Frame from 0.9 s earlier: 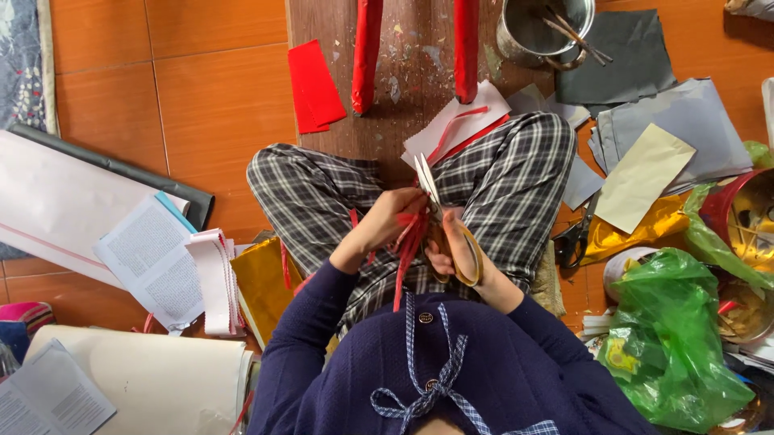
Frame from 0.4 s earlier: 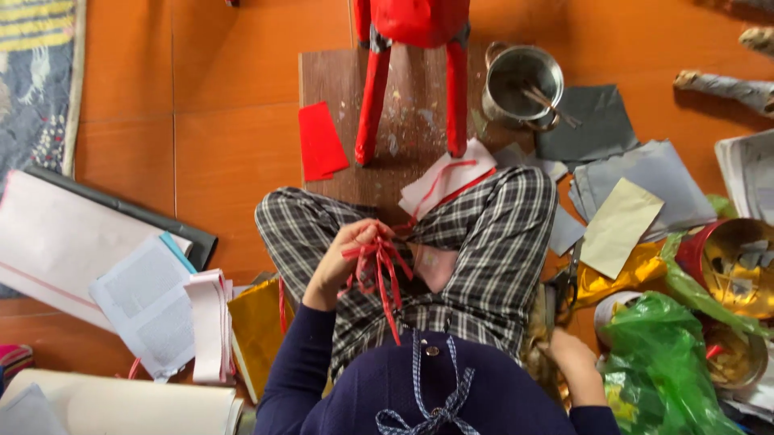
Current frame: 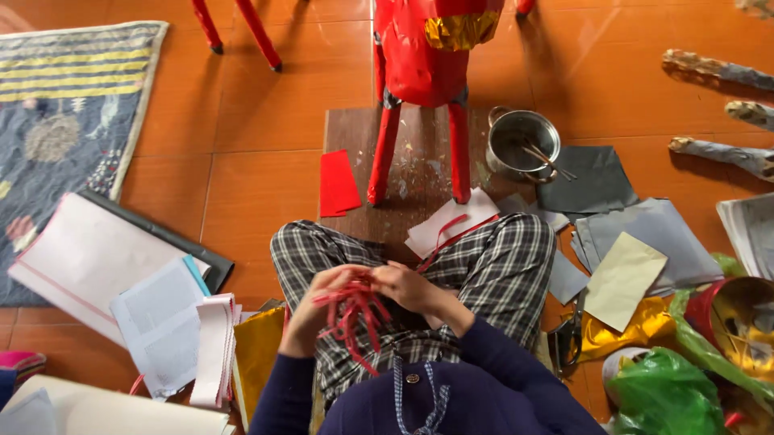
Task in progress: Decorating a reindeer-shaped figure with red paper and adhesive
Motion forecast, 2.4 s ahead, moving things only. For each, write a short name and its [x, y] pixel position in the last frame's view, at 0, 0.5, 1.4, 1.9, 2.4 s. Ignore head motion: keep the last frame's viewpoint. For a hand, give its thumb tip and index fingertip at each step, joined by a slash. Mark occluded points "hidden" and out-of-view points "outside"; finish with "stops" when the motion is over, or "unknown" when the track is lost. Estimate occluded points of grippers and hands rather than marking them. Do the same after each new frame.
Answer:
bundle of red ribbon: [353, 309] [265, 403] [248, 429] stops
short red ribbon strip: hidden [401, 250] [375, 274] [380, 251] [380, 247]
left hand: [349, 274]/[369, 273] outside [377, 261]/[376, 256] [388, 254]/[387, 251] [385, 256]/[376, 237]
right hand: [374, 285]/[371, 283] [384, 252]/[381, 252] [380, 280]/[375, 269] [386, 267]/[387, 261] [388, 264]/[386, 264]

